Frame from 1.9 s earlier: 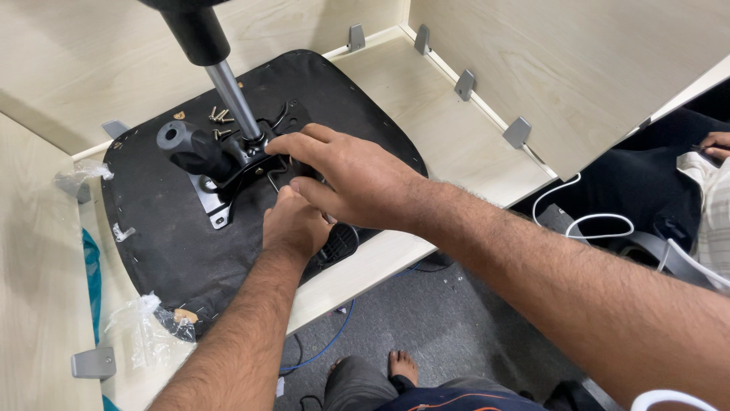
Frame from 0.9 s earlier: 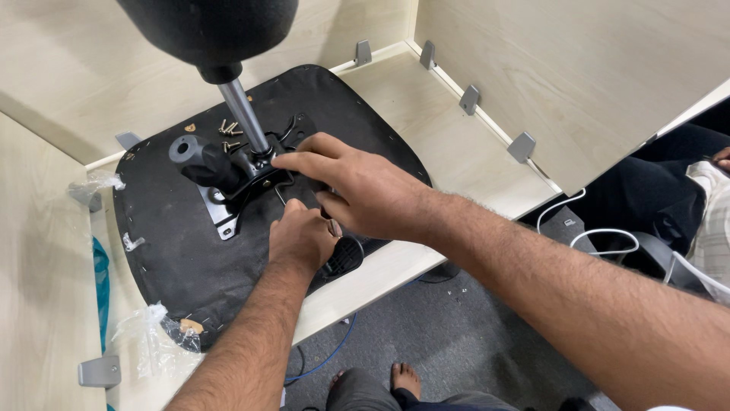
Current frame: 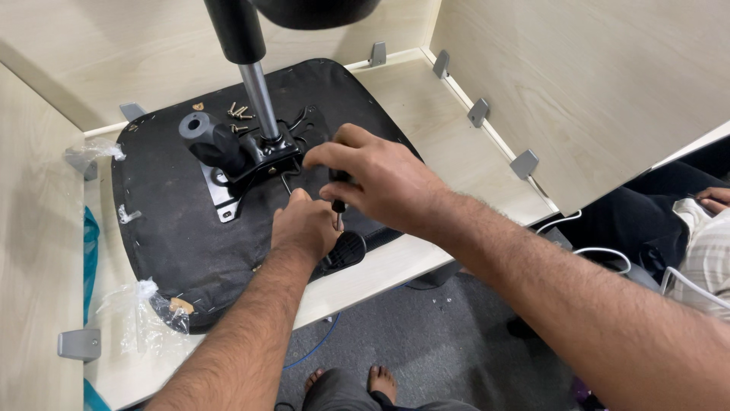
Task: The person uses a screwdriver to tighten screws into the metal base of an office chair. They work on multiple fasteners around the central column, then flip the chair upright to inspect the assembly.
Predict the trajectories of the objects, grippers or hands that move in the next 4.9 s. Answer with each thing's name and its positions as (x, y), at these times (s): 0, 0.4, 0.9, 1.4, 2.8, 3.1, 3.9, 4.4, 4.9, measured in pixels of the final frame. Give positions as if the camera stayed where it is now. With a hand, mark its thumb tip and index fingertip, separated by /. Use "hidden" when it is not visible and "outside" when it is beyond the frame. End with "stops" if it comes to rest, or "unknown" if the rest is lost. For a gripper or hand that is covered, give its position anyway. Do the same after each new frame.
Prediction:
right hand: (328, 190)/(314, 162) (326, 194)/(307, 158) (321, 190)/(313, 154) (321, 195)/(312, 156) (336, 191)/(312, 145) (336, 187)/(312, 140) (326, 189)/(315, 138) (332, 182)/(308, 131) (332, 183)/(306, 146)

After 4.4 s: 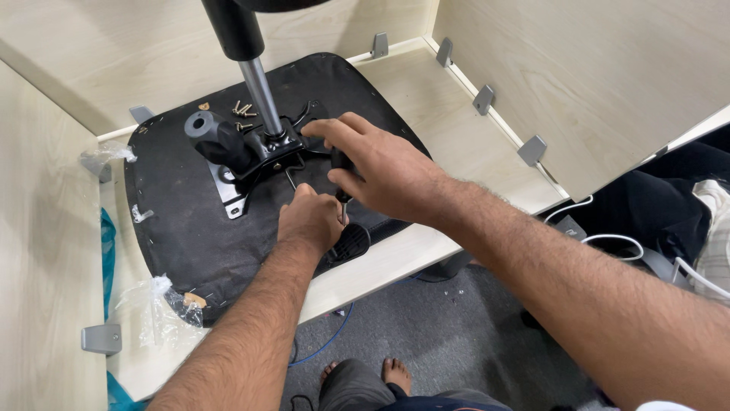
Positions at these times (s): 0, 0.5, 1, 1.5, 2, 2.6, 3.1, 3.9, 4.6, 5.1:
left hand: (347, 220)/(338, 223) (347, 219)/(338, 224) (345, 222)/(339, 224) (345, 220)/(338, 223) (348, 219)/(339, 222) (348, 220)/(340, 225) (348, 220)/(340, 224) (349, 222)/(339, 227) (346, 216)/(343, 220) (327, 204)/(341, 181)
right hand: (334, 176)/(307, 127) (333, 177)/(306, 141) (343, 182)/(314, 142) (326, 190)/(323, 148) (337, 178)/(306, 137) (322, 175)/(308, 123) (326, 179)/(309, 134) (325, 183)/(322, 140) (357, 181)/(322, 140) (329, 180)/(315, 146)

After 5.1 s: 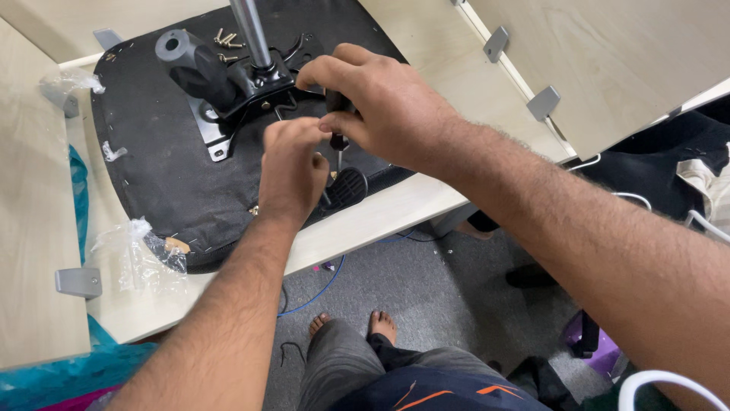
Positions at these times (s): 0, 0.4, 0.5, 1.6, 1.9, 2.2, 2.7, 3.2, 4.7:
black-handled screwdriver: (338, 123) (335, 124) (330, 129) (316, 122) (317, 115) (317, 119) (315, 117) (365, 84) (377, 119)
left hand: (316, 154)/(332, 129) (240, 192)/(251, 177) (258, 196)/(265, 186) (273, 204)/(276, 198) (273, 204)/(275, 198) (274, 204)/(276, 197) (271, 203)/(275, 196) (193, 221)/(199, 202) (185, 88)/(177, 79)
right hand: (320, 121)/(305, 79) (315, 119)/(300, 85) (306, 115)/(312, 85) (312, 123)/(300, 91) (315, 119)/(305, 86) (325, 126)/(285, 94) (308, 117)/(297, 79) (369, 55)/(375, 51) (350, 122)/(356, 118)

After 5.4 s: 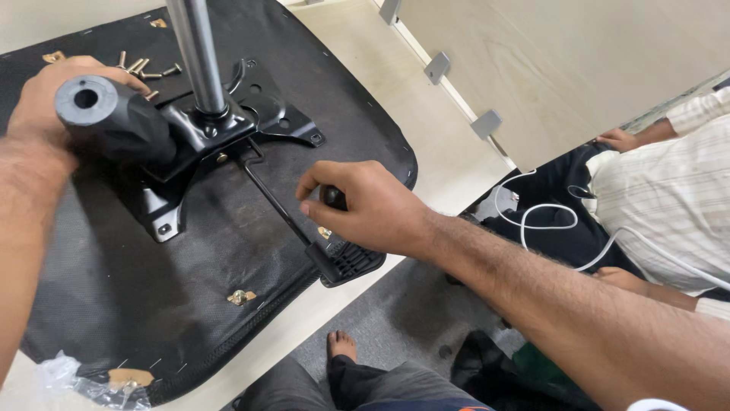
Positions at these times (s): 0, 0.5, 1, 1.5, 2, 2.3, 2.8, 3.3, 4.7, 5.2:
black-handled screwdriver: (333, 199) (303, 172) (297, 141) (271, 193) (82, 168) (75, 162) (73, 165) (53, 192) (175, 127) (234, 129)
dark metal screw: hidden outside (98, 222) (114, 220) (120, 223) (120, 220) (121, 218) (125, 223) hidden outside
left hand: (117, 85)/(142, 90) (18, 128)/outside (107, 225)/(90, 210) (121, 225)/(111, 212) (135, 224)/(121, 217) (131, 224)/(120, 213) (131, 224)/(120, 213) (133, 229)/(118, 216) (31, 129)/(23, 123) unknown
right hand: (306, 208)/(302, 196) (233, 194)/(241, 178) (155, 147)/(172, 168) (174, 134)/(196, 174) (58, 131)/(90, 141) (29, 121)/(59, 130) (34, 130)/(86, 138) outside/(5, 144) (166, 75)/(194, 97) (217, 110)/(220, 59)

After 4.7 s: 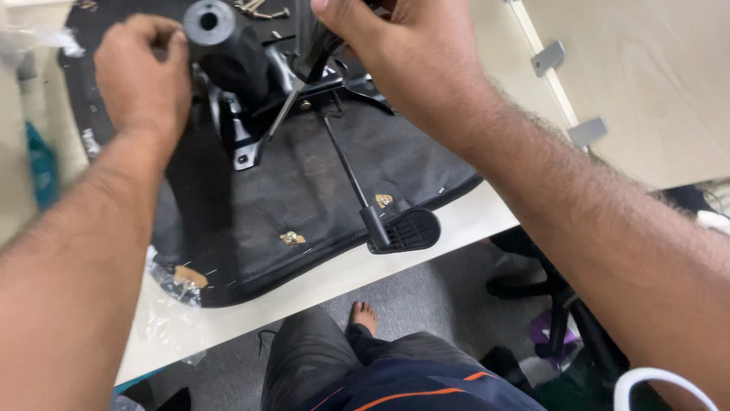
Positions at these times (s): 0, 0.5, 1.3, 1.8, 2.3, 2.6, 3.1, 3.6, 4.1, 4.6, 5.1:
black-handled screwdriver: (313, 55) (357, 71) (300, 110) (255, 106) (220, 54) (222, 57) (208, 58) (183, 52) (172, 60) (115, 46) (201, 65)
silver metal screw: hidden hidden (194, 137) (217, 138) (216, 142) (219, 141) (218, 140) (224, 145) stops
right hand: (322, 1)/(336, 30) (348, 49)/outside (298, 70)/(304, 61) (244, 77)/(268, 39) (200, 20)/outside (202, 27)/(223, 4) (184, 26)/outside (152, 33)/outside (180, 66)/outside (113, 89)/outside (169, 41)/outside

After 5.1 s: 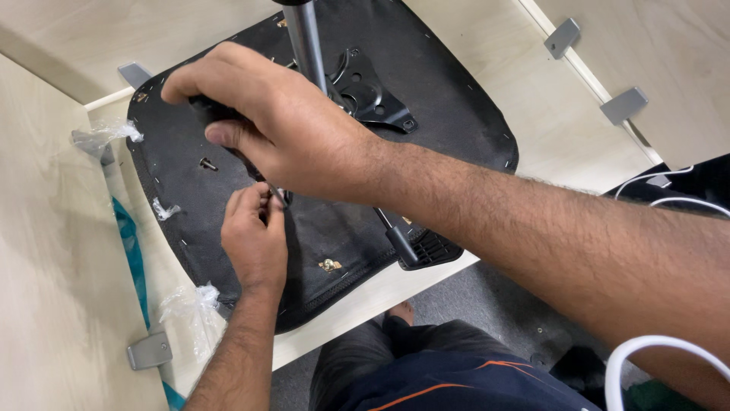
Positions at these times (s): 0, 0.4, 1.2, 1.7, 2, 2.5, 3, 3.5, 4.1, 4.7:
black-handled screwdriver: (234, 143) (270, 138) (265, 149) (254, 157) (246, 123) (212, 125) (200, 132) (220, 147) (206, 132) (214, 131)
silver metal screw: (277, 194) (279, 198) (269, 193) (266, 191) (258, 184) stops
left hand: (275, 195)/(270, 188) (277, 200)/(275, 191) (273, 192)/(268, 187) (270, 190)/(265, 179) (267, 189)/(248, 179) (265, 189)/(256, 186) stops
right hand: (213, 135)/(180, 94) (244, 97)/(226, 62) (231, 111)/(219, 77) (234, 164)/(201, 122) (245, 132)/(215, 74) (215, 127)/(166, 62) (171, 140)/(134, 78) (166, 140)/(121, 90) (194, 128)/(99, 75) (187, 129)/(123, 72)

